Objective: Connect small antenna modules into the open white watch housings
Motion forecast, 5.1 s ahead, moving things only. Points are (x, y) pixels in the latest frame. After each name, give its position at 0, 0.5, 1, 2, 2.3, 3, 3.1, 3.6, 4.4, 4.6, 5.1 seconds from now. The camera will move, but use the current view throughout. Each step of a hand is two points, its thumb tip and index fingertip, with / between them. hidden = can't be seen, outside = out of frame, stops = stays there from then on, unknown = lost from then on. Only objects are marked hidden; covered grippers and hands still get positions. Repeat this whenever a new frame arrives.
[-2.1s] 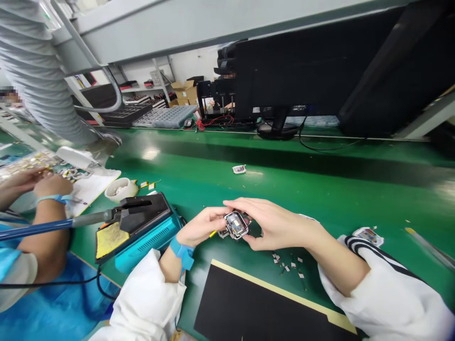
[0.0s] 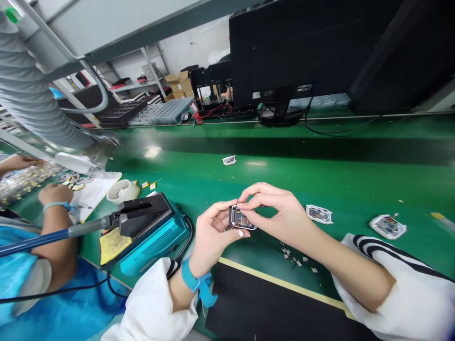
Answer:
white watch housing with dark interior: (242, 218) (244, 218) (256, 223) outside hidden hidden hidden hidden hidden hidden hidden
open white watch housing: (229, 160) (229, 160) (229, 160) (229, 160) (229, 160) (255, 181) (256, 205) (256, 211) stops
left hand: (251, 237)/(237, 203) (252, 236)/(236, 204) (265, 236)/(251, 210) (237, 154)/(233, 149) (211, 158)/(206, 156) (254, 187)/(250, 171) (258, 207)/(256, 189) (233, 234)/(239, 214) (243, 216)/(245, 207) (233, 204)/(236, 198) (242, 235)/(244, 215)
right hand: (243, 210)/(241, 213) (244, 209)/(242, 212) (261, 245)/(253, 216) unknown

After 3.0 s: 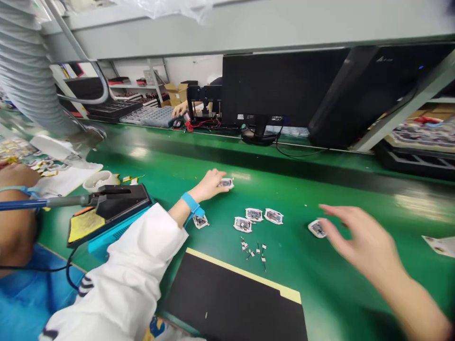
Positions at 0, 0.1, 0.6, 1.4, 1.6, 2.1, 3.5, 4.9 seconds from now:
open white watch housing: (226, 183) (225, 203) (226, 209) stops
left hand: (227, 190)/(225, 177) (228, 207)/(229, 192) (202, 226)/(210, 210) (212, 211)/(216, 205) (205, 199)/(209, 195) (210, 228)/(214, 212) (185, 208)/(189, 201) (246, 244)/(251, 243)
right hand: (303, 223)/(302, 211) (277, 229)/(274, 217) (275, 337)/(266, 285) (249, 230)/(245, 224) (244, 229)/(243, 227) (244, 230)/(244, 230) (232, 221)/(233, 208) (253, 232)/(247, 221)

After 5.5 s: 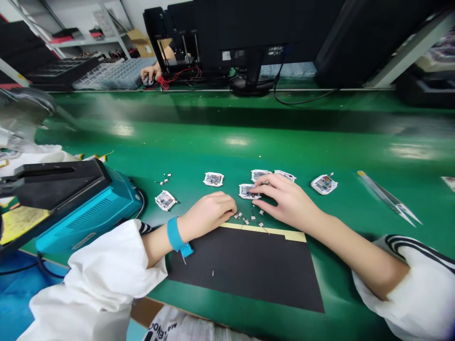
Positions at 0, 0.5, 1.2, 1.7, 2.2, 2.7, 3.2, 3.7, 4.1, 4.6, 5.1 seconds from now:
open white watch housing: (166, 200) (166, 200) (190, 198) (217, 191) (219, 190) (218, 186) stops
open white watch housing: (248, 191) (249, 190) (263, 189) (265, 185) (267, 182) (267, 182) (267, 182) (267, 182) hidden hidden hidden
open white watch housing: (285, 176) (285, 176) (301, 179) (298, 176) stops
small black pressing tool: hidden hidden hidden hidden hidden hidden hidden hidden (238, 176) (242, 185) (233, 178)
small antenna module with wire: (235, 216) (214, 193) hidden hidden hidden hidden hidden hidden hidden hidden hidden
left hand: (236, 212)/(236, 213) (211, 192)/(215, 190) (193, 208)/(199, 203) (213, 190)/(218, 188) (216, 196)/(221, 195) (216, 191)/(219, 191) stops
right hand: (255, 201)/(250, 194) (239, 217)/(238, 213) (249, 194)/(247, 185) (227, 181)/(221, 171) (225, 198)/(221, 186) (222, 194)/(219, 185) (223, 193)/(218, 183) (223, 194)/(219, 184) (234, 179)/(227, 182) (234, 188)/(229, 187) (230, 179)/(233, 180)

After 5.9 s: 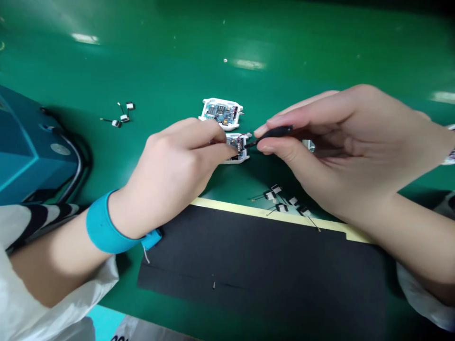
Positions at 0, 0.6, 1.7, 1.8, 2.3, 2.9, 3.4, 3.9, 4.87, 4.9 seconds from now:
small black pressing tool: (270, 135) (265, 139) (259, 147) (259, 147) (297, 123) (290, 126) (292, 125) (290, 127) (271, 139) (270, 139)
right hand: (257, 143)/(258, 136) (250, 147)/(249, 143) (254, 146)/(273, 157) (253, 147)/(271, 156) (285, 133)/(316, 134) (279, 131)/(315, 135) (281, 128)/(326, 137) (285, 124)/(334, 135) (270, 137)/(293, 148) (270, 137)/(290, 149)

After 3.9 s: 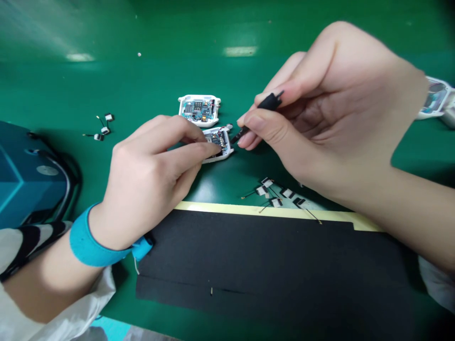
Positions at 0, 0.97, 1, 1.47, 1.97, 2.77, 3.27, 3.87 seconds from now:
small black pressing tool: (258, 115) (241, 132) (240, 132) (238, 137) (246, 130) (259, 116) (259, 117) (239, 126)
left hand: (209, 154)/(222, 153) (208, 156)/(217, 153) (208, 156)/(218, 153) (209, 153)/(213, 153) (207, 155)/(217, 152) stops
right hand: (253, 113)/(308, 116) (239, 130)/(266, 138) (239, 129)/(263, 139) (224, 135)/(240, 147) unknown

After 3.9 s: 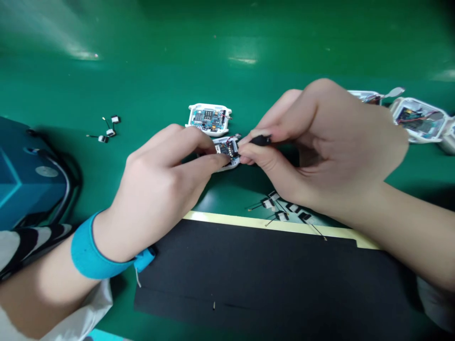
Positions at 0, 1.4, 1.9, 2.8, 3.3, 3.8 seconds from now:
open white watch housing: (225, 152) (239, 160) (236, 163) (231, 167) (221, 153) (224, 154)
small black pressing tool: (256, 142) (276, 156) (283, 151) (299, 141) (274, 115) (277, 118)
left hand: (221, 165)/(227, 163) (237, 193)/(246, 175) unknown
right hand: (249, 143)/(282, 151) (245, 168)/(271, 168) unknown

